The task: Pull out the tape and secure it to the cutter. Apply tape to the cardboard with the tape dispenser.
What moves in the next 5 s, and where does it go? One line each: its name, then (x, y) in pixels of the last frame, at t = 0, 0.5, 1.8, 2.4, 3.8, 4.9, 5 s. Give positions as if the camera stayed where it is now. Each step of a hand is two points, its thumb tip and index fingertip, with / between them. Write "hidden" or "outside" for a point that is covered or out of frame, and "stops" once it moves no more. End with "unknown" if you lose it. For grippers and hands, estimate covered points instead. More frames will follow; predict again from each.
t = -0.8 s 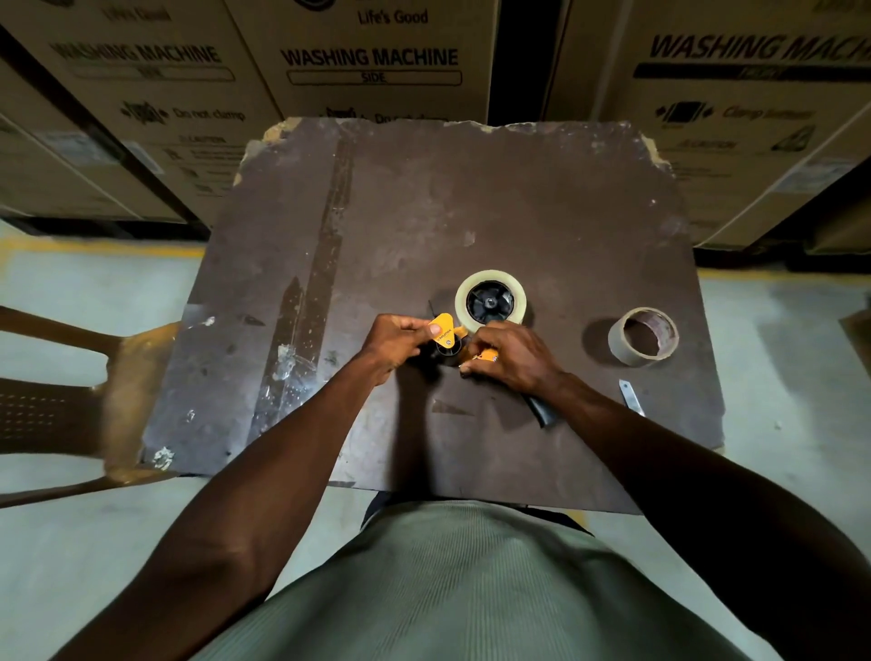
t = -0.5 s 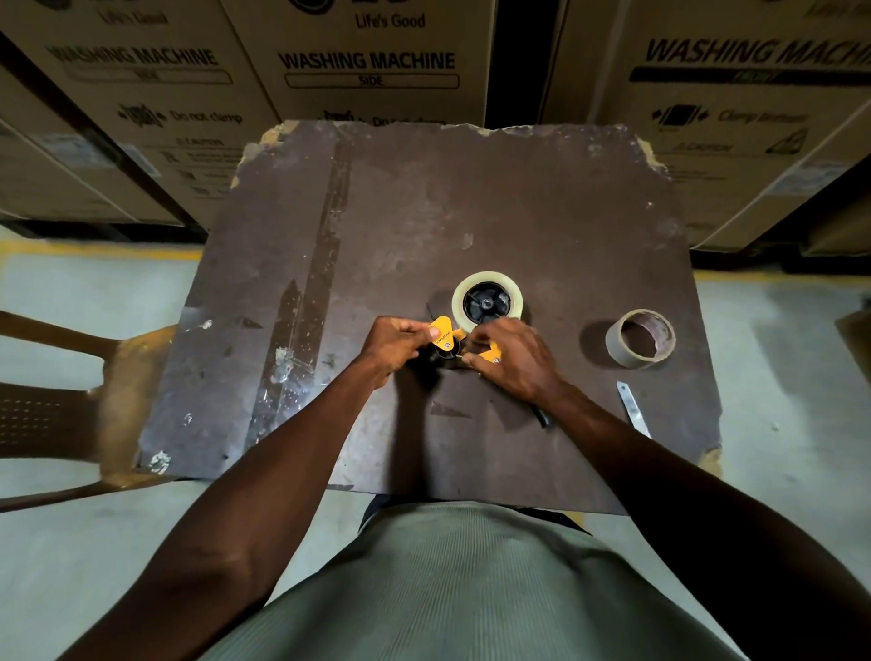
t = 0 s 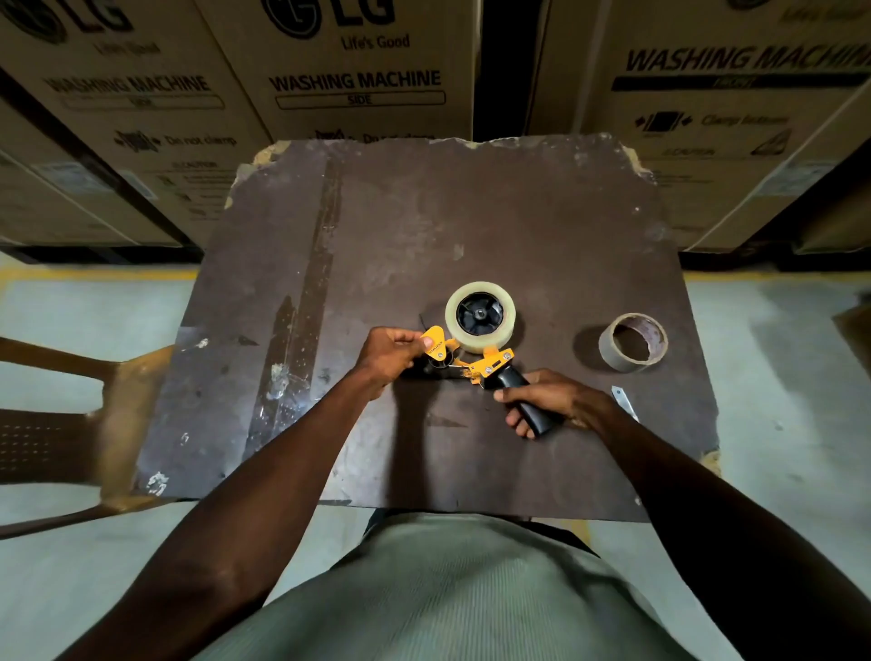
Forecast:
orange and black tape dispenser with clear tape roll: (479, 346) (496, 366) (547, 519) (552, 537) (547, 567) (559, 584) (560, 583)
strip of clear tape: hidden hidden (492, 450) (498, 458) (507, 495) (508, 485) (510, 488)
left hand: (431, 341)/(428, 340) (420, 341)/(419, 353) (493, 445)/(486, 451) (496, 448)/(491, 450) (496, 558)/(509, 464) (496, 559)/(518, 480) (492, 556)/(519, 480)
right hand: (497, 400)/(505, 402) (507, 429)/(514, 426) (529, 593)/(533, 593) (540, 607)/(549, 621) (542, 640)/(553, 649) (549, 656)/outside (552, 660)/outside

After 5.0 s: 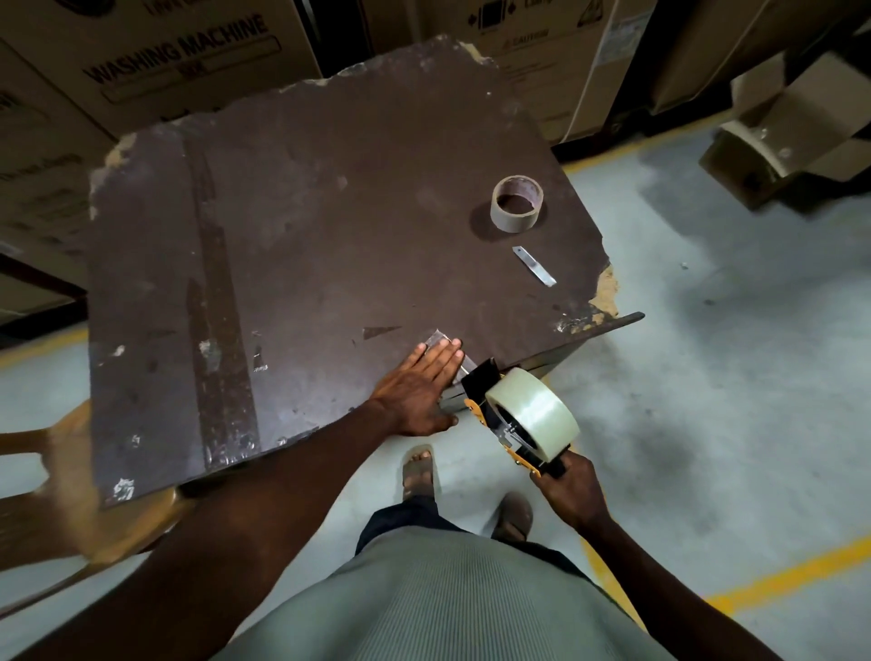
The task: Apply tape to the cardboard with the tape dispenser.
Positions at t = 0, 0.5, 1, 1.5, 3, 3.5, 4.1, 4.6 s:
orange and black tape dispenser with clear tape roll: (520, 418) (525, 428) (533, 417) (577, 472) (481, 277) (415, 212) (392, 189) (399, 193)
left hand: (456, 417)/(458, 349) (456, 416)/(460, 349) (451, 417)/(459, 347) (459, 429)/(456, 355) (463, 429)/(471, 365) (429, 399)/(438, 342) (403, 334)/(390, 293) (384, 263)/(362, 235)
right hand: (532, 478)/(543, 478) (543, 486)/(555, 490) (538, 481)/(547, 489) (588, 546)/(595, 555) (493, 348)/(498, 353) (417, 274)/(417, 269) (392, 233)/(394, 239) (395, 228)/(423, 241)

